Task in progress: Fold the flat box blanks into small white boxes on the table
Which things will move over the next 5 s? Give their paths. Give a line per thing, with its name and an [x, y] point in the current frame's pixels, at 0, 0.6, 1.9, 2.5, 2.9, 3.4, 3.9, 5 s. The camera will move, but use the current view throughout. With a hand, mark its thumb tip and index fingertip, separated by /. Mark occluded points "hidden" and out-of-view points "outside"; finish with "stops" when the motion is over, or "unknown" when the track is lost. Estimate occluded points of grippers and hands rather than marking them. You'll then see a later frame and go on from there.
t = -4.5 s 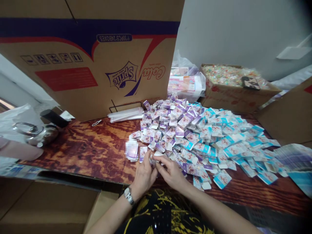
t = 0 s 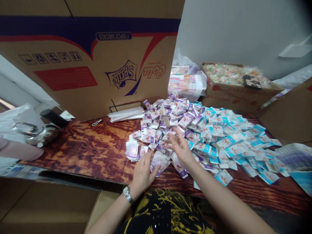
pile of small purple and blue boxes: [203, 137] [203, 137] [203, 137] [203, 137] [203, 137] [203, 137] [205, 131] [204, 130]
left hand: [158, 166]/[153, 152] [156, 168]/[153, 153] [156, 166]/[155, 154] [155, 165]/[153, 148] [155, 165]/[154, 148] [157, 167]/[154, 148] [151, 129]/[144, 120] [187, 129]/[181, 120]
right hand: [167, 141]/[166, 133] [159, 159]/[158, 160] [161, 153]/[157, 152] [161, 158]/[156, 156] [161, 160]/[154, 156] [159, 163]/[152, 151] [153, 120]/[151, 112] [192, 124]/[188, 114]

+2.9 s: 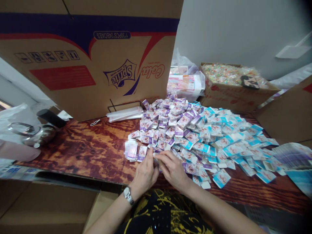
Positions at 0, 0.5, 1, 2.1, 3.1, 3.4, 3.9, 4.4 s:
pile of small purple and blue boxes: [202, 137] [202, 137] [204, 131] [203, 130] [202, 131] [202, 131] [211, 137] [216, 137]
left hand: [154, 165]/[153, 148] [156, 167]/[153, 148] [150, 129]/[143, 120] [186, 129]/[181, 120] [183, 159]/[188, 146] [183, 160]/[187, 146] [166, 155]/[168, 144] [156, 164]/[157, 154]
right hand: [160, 160]/[153, 157] [158, 163]/[152, 151] [152, 120]/[150, 112] [191, 124]/[187, 114] [239, 182]/[227, 170] [251, 182]/[237, 172] [213, 185]/[203, 173] [182, 165]/[176, 154]

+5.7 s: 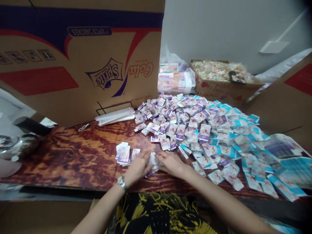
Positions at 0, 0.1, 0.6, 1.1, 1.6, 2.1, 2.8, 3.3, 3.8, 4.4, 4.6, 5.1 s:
small white and purple box: [153, 161] [153, 161] [152, 162] [155, 162] [153, 159] [153, 159] [178, 128] hidden hidden hidden hidden hidden
small white and purple box: hidden hidden hidden hidden hidden hidden [154, 159] [154, 157] [152, 156] [154, 160] [153, 160] [173, 123]
left hand: [152, 162]/[152, 151] [152, 170]/[152, 156] [150, 171]/[150, 158] [155, 168]/[153, 154] [155, 165]/[152, 155] [153, 166]/[150, 150] [159, 167]/[151, 147] [152, 164]/[151, 153] [151, 164]/[150, 154] [154, 165]/[154, 155] [154, 165]/[150, 151] [155, 164]/[149, 149]
right hand: [160, 165]/[156, 157] [158, 165]/[154, 159] [156, 164]/[154, 160] [156, 154]/[154, 152] [160, 163]/[154, 159] [158, 160]/[152, 159] [179, 137]/[179, 130] [156, 162]/[156, 160] [155, 159]/[154, 159] [159, 154]/[155, 153] [157, 158]/[153, 156] [169, 139]/[168, 135]

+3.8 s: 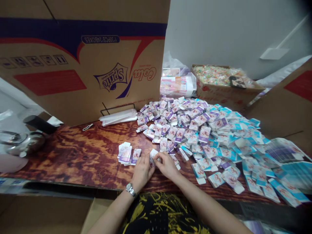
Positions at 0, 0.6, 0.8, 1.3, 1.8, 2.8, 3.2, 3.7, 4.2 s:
small white and purple box: [154, 157] [156, 159] [155, 159] [174, 125] hidden hidden hidden hidden hidden
right hand: [156, 159]/[155, 159] [160, 154]/[157, 153] [159, 157]/[155, 156] [170, 140]/[169, 136] [154, 160]/[154, 156] [158, 158]/[154, 158] [156, 157]/[154, 156] [159, 158]/[154, 156] [158, 159]/[151, 152]

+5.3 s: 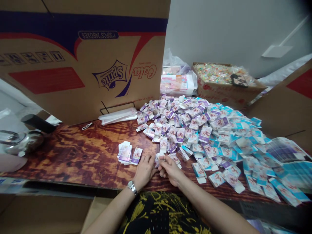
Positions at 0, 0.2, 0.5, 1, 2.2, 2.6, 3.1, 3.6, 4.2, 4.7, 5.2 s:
small white and purple box: [159, 160] [156, 159] [156, 157] [154, 156] [156, 156] [155, 158] [154, 157] [164, 145] hidden hidden hidden
left hand: [155, 167]/[155, 155] [154, 166]/[153, 155] [152, 164]/[151, 153] [150, 162]/[151, 151] [156, 163]/[154, 155] [157, 163]/[152, 148] [154, 161]/[147, 143] [158, 164]/[149, 143] [154, 167]/[155, 156] [152, 163]/[152, 154] [152, 162]/[153, 154]
right hand: [157, 160]/[158, 159] [157, 159]/[157, 158] [156, 160]/[155, 157] [157, 166]/[153, 155] [159, 161]/[154, 158] [157, 154]/[155, 153] [158, 159]/[153, 149] [174, 143]/[171, 139] [157, 160]/[159, 161] [156, 159]/[157, 158] [157, 160]/[157, 162]

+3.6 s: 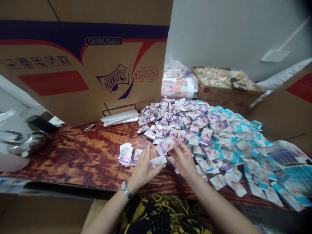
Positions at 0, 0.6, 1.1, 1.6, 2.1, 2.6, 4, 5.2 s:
left hand: [160, 165]/[151, 144] [155, 169]/[156, 157] [154, 165]/[153, 156] [153, 164]/[155, 155] [156, 162]/[153, 148] [157, 166]/[159, 157] [156, 163]/[155, 148] [155, 165]/[154, 155]
right hand: [175, 145]/[173, 141] [158, 162]/[160, 163] [157, 160]/[158, 159] [158, 162]/[158, 164] [163, 163]/[159, 154] [165, 152]/[161, 153] [162, 163]/[156, 154] [158, 161]/[159, 161]

